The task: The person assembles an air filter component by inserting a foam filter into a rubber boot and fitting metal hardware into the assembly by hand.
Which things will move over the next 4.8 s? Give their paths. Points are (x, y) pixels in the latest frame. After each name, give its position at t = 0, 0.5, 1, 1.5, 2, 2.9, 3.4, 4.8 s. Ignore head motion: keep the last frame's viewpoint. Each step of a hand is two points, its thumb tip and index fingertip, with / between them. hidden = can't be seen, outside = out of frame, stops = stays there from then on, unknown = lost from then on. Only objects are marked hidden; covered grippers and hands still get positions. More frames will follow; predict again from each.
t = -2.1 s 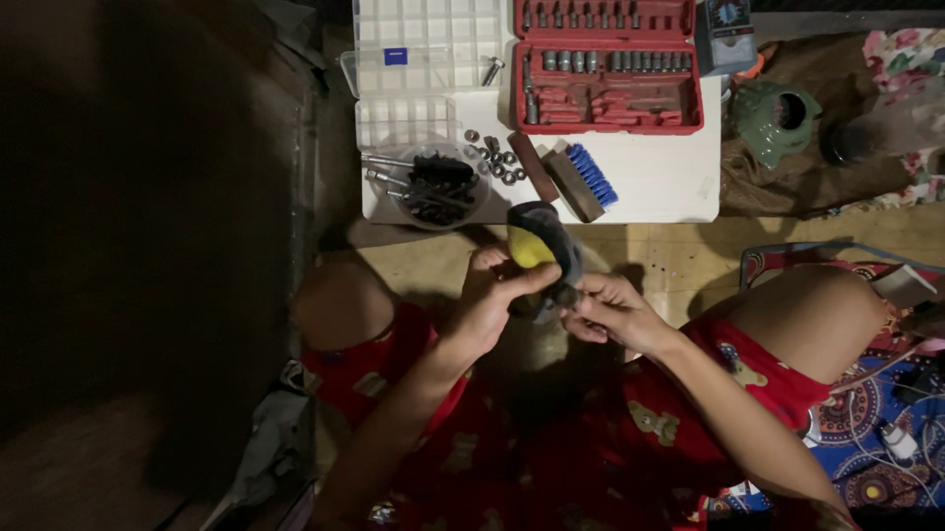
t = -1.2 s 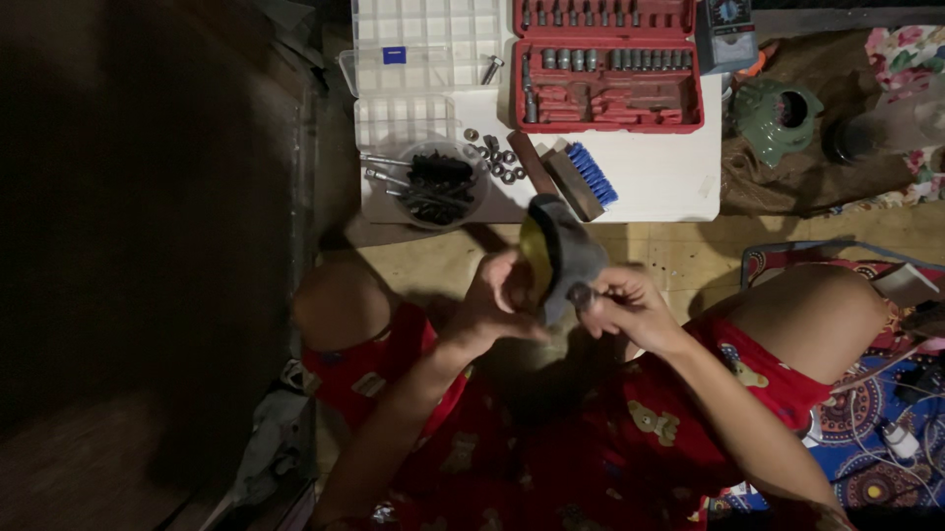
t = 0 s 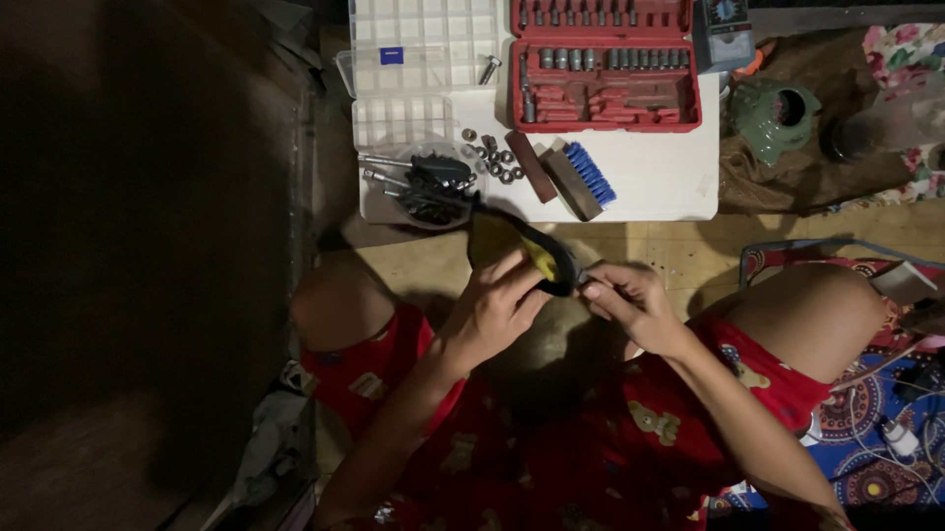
grey and yellow cloth with black trim: (524, 251) (520, 248) (521, 256) (548, 281) (541, 267) (553, 285) (551, 278) (553, 345)
metal bolt: (585, 276) (588, 274) (574, 271) (589, 259) (602, 281) (612, 285) (612, 278) hidden
left hand: (548, 288)/(556, 265) (547, 283)/(553, 269) (554, 278)/(556, 274) (557, 292)/(565, 292) (543, 279)/(555, 268) (537, 313)/(551, 295) (555, 299)/(560, 273) (561, 288)/(555, 299)
right hand: (587, 290)/(581, 294) (586, 285)/(588, 271) (578, 277)/(593, 263) (598, 271)/(605, 255) (596, 297)/(597, 272) (600, 294)/(601, 281) (600, 287)/(605, 266) (579, 286)/(588, 308)

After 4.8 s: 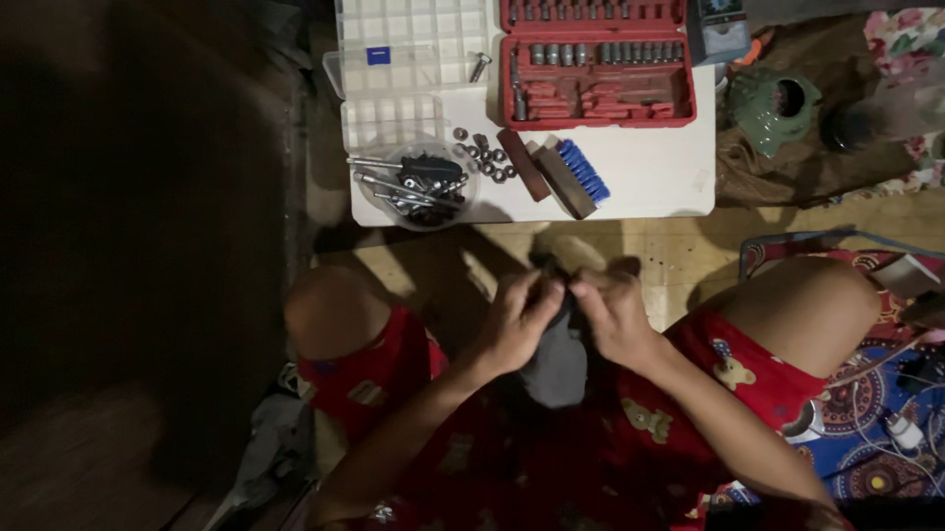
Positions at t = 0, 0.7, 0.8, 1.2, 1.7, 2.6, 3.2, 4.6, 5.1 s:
grey and yellow cloth with black trim: (554, 342) (543, 292) (535, 288) (571, 286) (557, 279) (550, 293) (555, 299) (531, 319) (542, 314)
metal bolt: hidden hidden (568, 289) hidden hidden hidden (563, 294) (549, 319) (560, 309)
left hand: (561, 284)/(556, 295) (520, 274)/(521, 256) (527, 276)/(541, 264) (535, 268)/(540, 266) (538, 268)/(545, 272) (538, 279)/(552, 267) (536, 278)/(555, 261) (534, 279)/(516, 306) (537, 267)/(529, 297)
right hand: (579, 283)/(589, 305) (580, 271)/(587, 251) (579, 296)/(568, 276) (648, 282)/(625, 285) (602, 287)/(602, 270) (580, 298)/(596, 298) (582, 298)/(600, 296) (559, 325)/(563, 316) (568, 309)/(586, 304)

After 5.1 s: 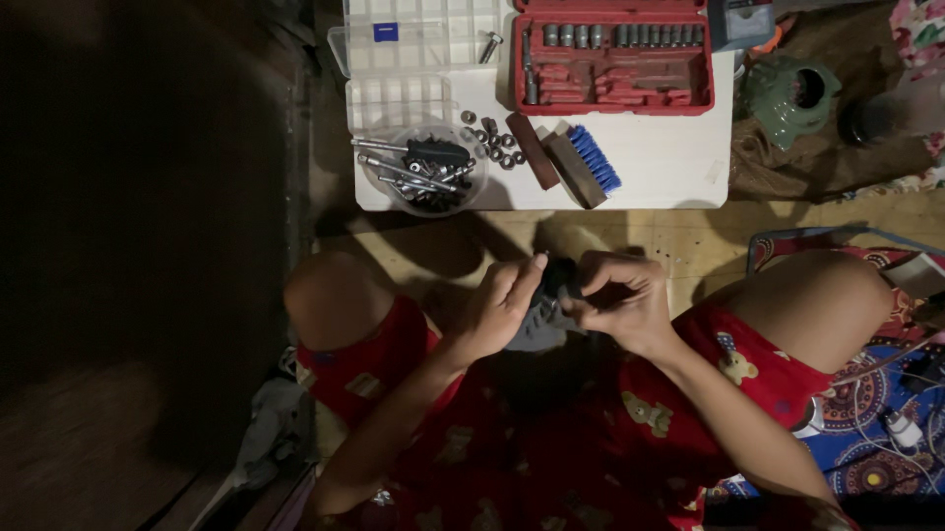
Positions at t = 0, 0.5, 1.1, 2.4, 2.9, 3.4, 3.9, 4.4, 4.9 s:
grey and yellow cloth with black trim: (545, 307) (563, 298) (545, 274) (542, 299) (537, 281) (526, 316) (534, 293) (523, 305) (519, 320)
left hand: (541, 259)/(531, 289) (531, 277)/(543, 252) (525, 244)/(539, 268) (530, 287)/(547, 268) (521, 251)/(522, 278) (537, 271)/(556, 285) (524, 267)/(534, 250) (519, 259)/(539, 275) (531, 272)/(546, 282)
right hand: (572, 302)/(591, 298) (597, 291)/(603, 284) (562, 293)/(577, 283) (566, 310)/(577, 294) (552, 286)/(565, 275) (559, 298)/(566, 290) (563, 293)/(568, 279) (557, 296)/(555, 286) (561, 298)/(557, 294)

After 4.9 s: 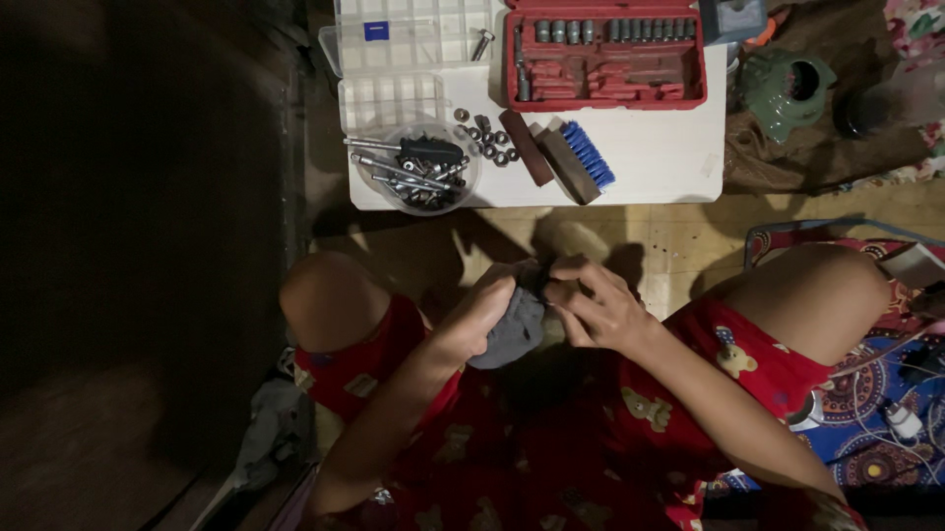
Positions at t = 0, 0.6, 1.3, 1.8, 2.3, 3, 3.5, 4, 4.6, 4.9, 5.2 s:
grey and yellow cloth with black trim: (515, 317) (535, 296) (532, 295) (533, 300) (543, 275) (551, 277) (545, 268) (547, 271) (548, 273) (547, 279) (539, 289)
left hand: (528, 269)/(542, 279) (522, 272)/(533, 257) (523, 256)/(518, 276) (522, 262)/(511, 296) (520, 244)/(527, 272) (530, 265)/(536, 241) (523, 240)/(530, 261) (524, 243)/(528, 265) (522, 242)/(527, 267) (525, 240)/(526, 271) (528, 245)/(518, 274)
right hand: (557, 295)/(553, 290) (585, 296)/(575, 291) (556, 302)/(552, 287) (556, 313)/(555, 302) (566, 288)/(571, 277) (569, 288)/(568, 279) (564, 289)/(570, 285) (565, 289)/(571, 283) (570, 290)/(573, 286) (569, 287)/(574, 284) (563, 294)/(569, 285)

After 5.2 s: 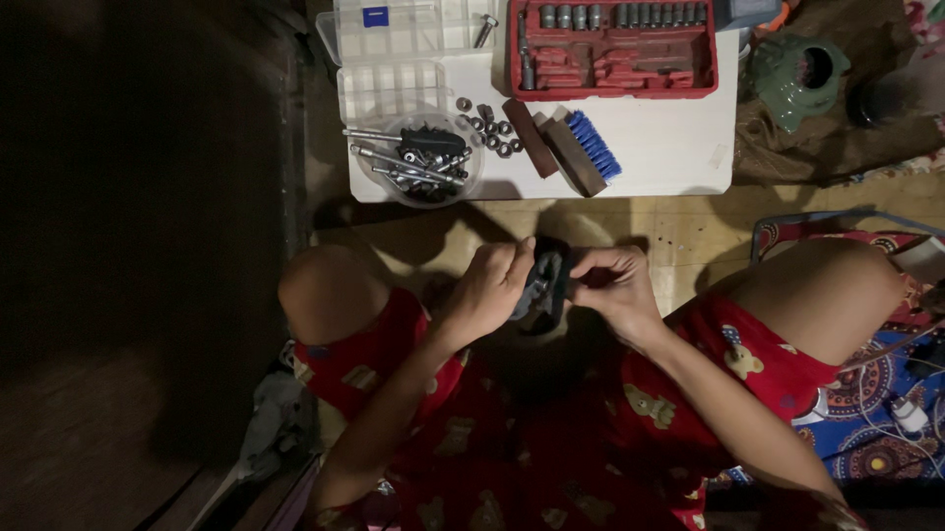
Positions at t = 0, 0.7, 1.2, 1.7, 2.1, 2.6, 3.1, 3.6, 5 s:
grey and yellow cloth with black trim: (542, 285) (530, 294) (540, 270) (547, 267) (553, 272) (544, 266) (528, 295) (539, 275) (540, 282)
left hand: (531, 240)/(521, 270) (520, 255)/(509, 289) (522, 235)/(522, 260) (529, 253)/(529, 234) (530, 248)/(538, 239) (527, 227)/(526, 256) (520, 248)/(512, 273) (521, 236)/(517, 268) (528, 241)/(521, 267)
right hand: (566, 290)/(572, 280) (552, 303)/(550, 290) (561, 278)/(567, 272) (566, 275)/(575, 270) (569, 275)/(572, 266) (556, 277)/(559, 272) (550, 295)/(552, 285) (559, 277)/(566, 275) (566, 280)/(568, 275)

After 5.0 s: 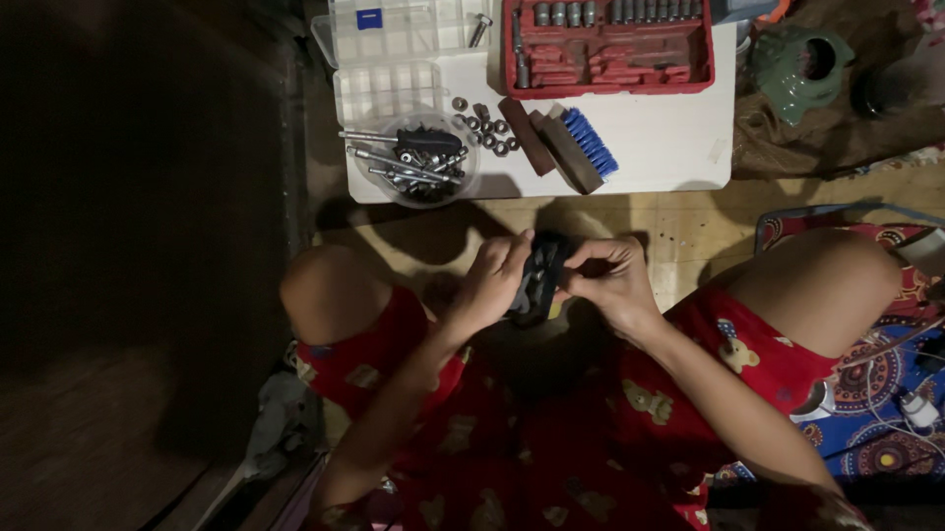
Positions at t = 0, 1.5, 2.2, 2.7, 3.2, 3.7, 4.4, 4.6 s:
grey and yellow cloth with black trim: (539, 279) (538, 261) (545, 266) (540, 251) (539, 258) (535, 276) (520, 292) (530, 274)
left hand: (526, 238)/(520, 265) (511, 228)/(526, 253) (520, 228)/(535, 249) (514, 224)/(521, 250) (514, 226)/(521, 253) (526, 239)/(524, 258) (519, 248)/(507, 281) (517, 233)/(512, 260)
right hand: (564, 277)/(566, 271) (557, 274)/(562, 267) (565, 269)/(565, 258) (557, 268)/(561, 265) (558, 280)/(564, 268) (558, 283)/(562, 275) (548, 291)/(547, 283) (548, 279)/(550, 273)

